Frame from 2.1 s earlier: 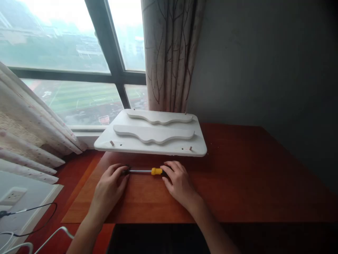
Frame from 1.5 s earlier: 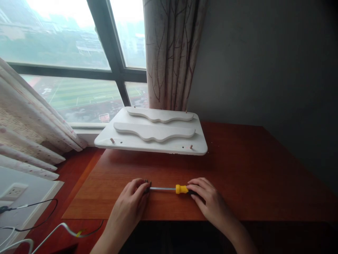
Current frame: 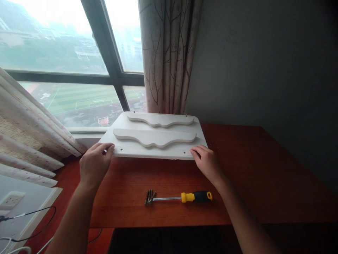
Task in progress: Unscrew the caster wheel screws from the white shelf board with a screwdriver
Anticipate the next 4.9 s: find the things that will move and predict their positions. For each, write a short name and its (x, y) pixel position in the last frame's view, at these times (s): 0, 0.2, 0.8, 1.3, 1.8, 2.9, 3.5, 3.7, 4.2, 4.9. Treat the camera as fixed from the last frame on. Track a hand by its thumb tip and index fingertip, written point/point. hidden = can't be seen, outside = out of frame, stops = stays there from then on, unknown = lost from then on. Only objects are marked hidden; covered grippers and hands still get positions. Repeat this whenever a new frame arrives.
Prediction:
white board with caster wheels: (155, 135) (157, 139) (168, 148) (174, 150) stops
white wavy trim piece: (161, 121) (162, 123) (170, 129) (176, 132) (177, 132) (177, 132) (178, 132) (177, 131) (177, 126) (177, 116)
white wavy trim piece: (155, 138) (157, 142) (169, 153) (176, 155) stops
left hand: (113, 145)/(113, 146) (115, 151)/(115, 153) (124, 168)/(125, 167) (131, 171)/(132, 170) (132, 174)/(132, 172) (137, 133)/(136, 131) (146, 133)/(145, 127) (146, 132)/(145, 127) (145, 127)/(144, 123) (147, 115)/(144, 114)
right hand: (192, 150)/(190, 153) (198, 154)/(195, 158) (215, 169)/(212, 169) (223, 171)/(220, 171) (225, 174)/(221, 173) (222, 141)/(221, 137) (209, 135)/(208, 129) (210, 134)/(208, 129) (210, 129)/(207, 127) (206, 117)/(207, 117)

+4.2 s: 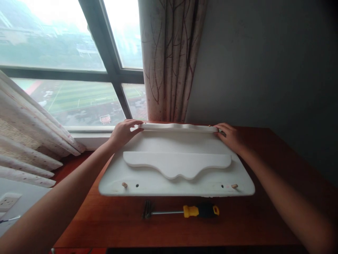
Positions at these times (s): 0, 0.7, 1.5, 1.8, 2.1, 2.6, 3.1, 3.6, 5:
white wavy trim piece: (179, 128) (179, 117) (179, 118) (178, 122) stops
white wavy trim piece: (177, 164) (177, 164) (177, 164) (177, 164) (177, 164) (177, 164) (177, 164) (178, 162) (178, 150)
left hand: (143, 129)/(143, 125) (146, 116)/(143, 114) (145, 120)/(143, 116) (145, 124)/(142, 119) (145, 124)/(142, 121) (146, 124)/(143, 120) (145, 125)/(144, 121) (136, 157)/(135, 145) (135, 152)/(135, 145)
right hand: (215, 132)/(212, 129) (210, 118)/(211, 118) (212, 121)/(213, 118) (212, 125)/(212, 121) (212, 125)/(211, 122) (212, 126)/(211, 122) (212, 127)/(209, 124) (227, 159)/(223, 151) (225, 154)/(220, 150)

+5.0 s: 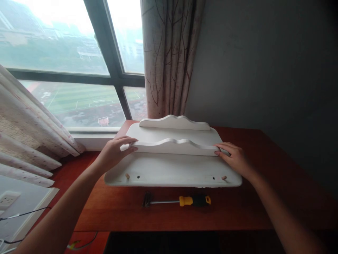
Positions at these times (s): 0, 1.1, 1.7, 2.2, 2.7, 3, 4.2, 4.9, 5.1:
white wavy trim piece: (175, 147) (177, 161) (176, 163) (176, 166) (177, 172) stops
left hand: (137, 148)/(137, 143) (132, 163)/(133, 161) (132, 164)/(132, 162) (131, 167)/(130, 160) (126, 175)/(125, 164) (126, 178)/(125, 168) (125, 179)/(126, 168) (137, 211)/(142, 204) (137, 209)/(142, 202)
right hand: (217, 151)/(213, 148) (224, 160)/(219, 157) (223, 162)/(218, 160) (226, 168)/(222, 163) (232, 179)/(227, 172) (231, 180)/(226, 172) (229, 180)/(225, 169) (198, 207)/(193, 197) (200, 204)/(195, 194)

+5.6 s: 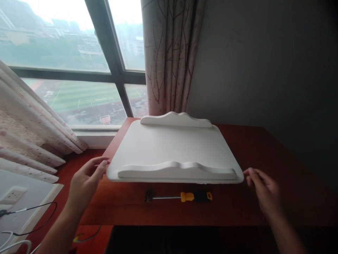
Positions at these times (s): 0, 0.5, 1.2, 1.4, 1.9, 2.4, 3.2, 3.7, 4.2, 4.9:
white board with caster wheels: (175, 147) (175, 147) (183, 134) (181, 137) (176, 146) stops
white wavy trim piece: (176, 120) (176, 120) (181, 173) (180, 175) (176, 179) hidden hidden hidden hidden hidden
white wavy trim piece: (177, 171) (176, 172) (186, 101) hidden hidden hidden hidden hidden hidden hidden
left hand: (108, 162)/(109, 161) (125, 143)/(127, 146) unknown
right hand: (250, 171)/(245, 175) (227, 148)/(224, 151) (238, 140)/(236, 138) unknown

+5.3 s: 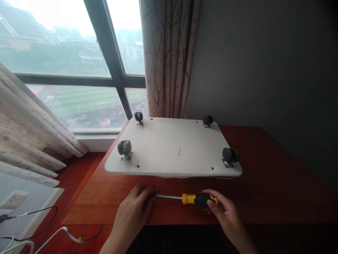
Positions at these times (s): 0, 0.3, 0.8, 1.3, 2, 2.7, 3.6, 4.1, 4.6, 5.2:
yellow and black screwdriver: (185, 199) (189, 198) (191, 198) (192, 197) (196, 197) (198, 196) (197, 199) (261, 183) (268, 172) (280, 153)
single metal screw: hidden hidden hidden hidden (160, 193) (161, 195) (162, 190) (199, 173) (214, 163) (212, 165)
left hand: (150, 195)/(154, 191) (148, 196)/(153, 190) (151, 194)/(154, 194) (151, 194)/(155, 192) (152, 197)/(157, 194) (153, 198)/(156, 195) (162, 194)/(162, 186) (198, 175)/(203, 172) (213, 166)/(220, 164) (212, 167)/(218, 163)
right hand: (208, 199)/(202, 193) (212, 199)/(206, 193) (214, 198)/(207, 192) (217, 197)/(210, 191) (223, 196)/(215, 190) (224, 195)/(217, 190) (226, 196)/(217, 192) (303, 182)/(295, 171) unknown

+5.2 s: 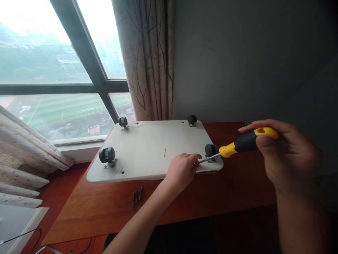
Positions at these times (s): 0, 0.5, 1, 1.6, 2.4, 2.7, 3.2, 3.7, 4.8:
yellow and black screwdriver: (234, 147) (232, 149) (231, 147) (215, 145) (214, 146) (210, 147) (211, 144) (210, 145) (216, 143)
single metal screw: (196, 163) (197, 163) (197, 163) (198, 164) (194, 166) (194, 166) (192, 166) (191, 166) (189, 166)
left hand: (196, 165)/(201, 160) (197, 165)/(201, 160) (196, 165)/(201, 161) (196, 166)/(201, 163) (193, 180)/(199, 169) (180, 198)/(189, 190) (175, 201)/(184, 192) (175, 203)/(184, 193) (175, 206)/(185, 196)
right hand: (254, 137)/(255, 125) (248, 140)/(249, 129) (247, 137)/(247, 127) (223, 146)/(212, 130) (210, 140)/(214, 131) (214, 142)/(209, 130) (209, 133)/(212, 124) (208, 135)/(213, 126) (219, 127)/(223, 122)

